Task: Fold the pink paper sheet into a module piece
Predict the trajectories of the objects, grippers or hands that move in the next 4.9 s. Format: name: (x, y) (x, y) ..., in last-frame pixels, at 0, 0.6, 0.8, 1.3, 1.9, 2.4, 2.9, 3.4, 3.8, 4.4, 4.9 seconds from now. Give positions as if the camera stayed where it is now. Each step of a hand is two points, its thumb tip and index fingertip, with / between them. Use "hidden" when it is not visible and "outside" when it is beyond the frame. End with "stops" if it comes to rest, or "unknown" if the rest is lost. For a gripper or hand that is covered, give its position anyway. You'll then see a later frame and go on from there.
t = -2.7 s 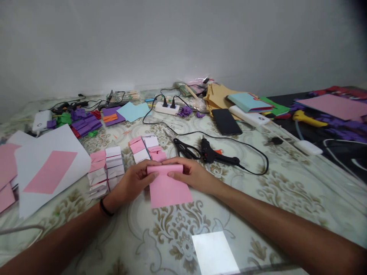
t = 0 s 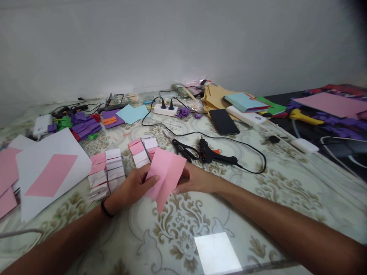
pink paper sheet: (164, 177) (163, 180) (160, 183) (163, 183) (163, 179) (164, 184) (164, 187) (164, 187) (164, 188) (164, 190) (165, 191)
left hand: (159, 177)/(150, 182) (158, 180)/(151, 183) (159, 175)/(159, 169) (160, 177)/(156, 182) (160, 173)/(159, 175) (161, 178)/(156, 186) (160, 178)/(154, 186) (160, 178)/(154, 186) (161, 178)/(155, 187) stops
right hand: (173, 197)/(156, 171) (171, 183)/(165, 155) (170, 189)/(168, 181) (167, 180)/(169, 177) (168, 172)/(164, 153) (169, 179)/(171, 182) (166, 175)/(175, 189) (165, 175)/(175, 189) (166, 174)/(177, 190) (165, 177)/(175, 190) (165, 178)/(176, 190)

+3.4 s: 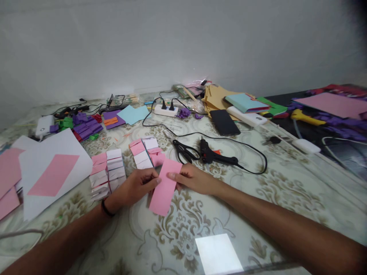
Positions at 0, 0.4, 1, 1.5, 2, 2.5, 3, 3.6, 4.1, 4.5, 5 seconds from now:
right hand: (166, 176)/(176, 189) (167, 175)/(178, 191) (166, 178)/(175, 190) (166, 179)/(177, 190) (166, 181)/(177, 190) (166, 181)/(177, 190) (165, 180)/(177, 190) (163, 184)/(178, 189) (164, 183)/(179, 189) stops

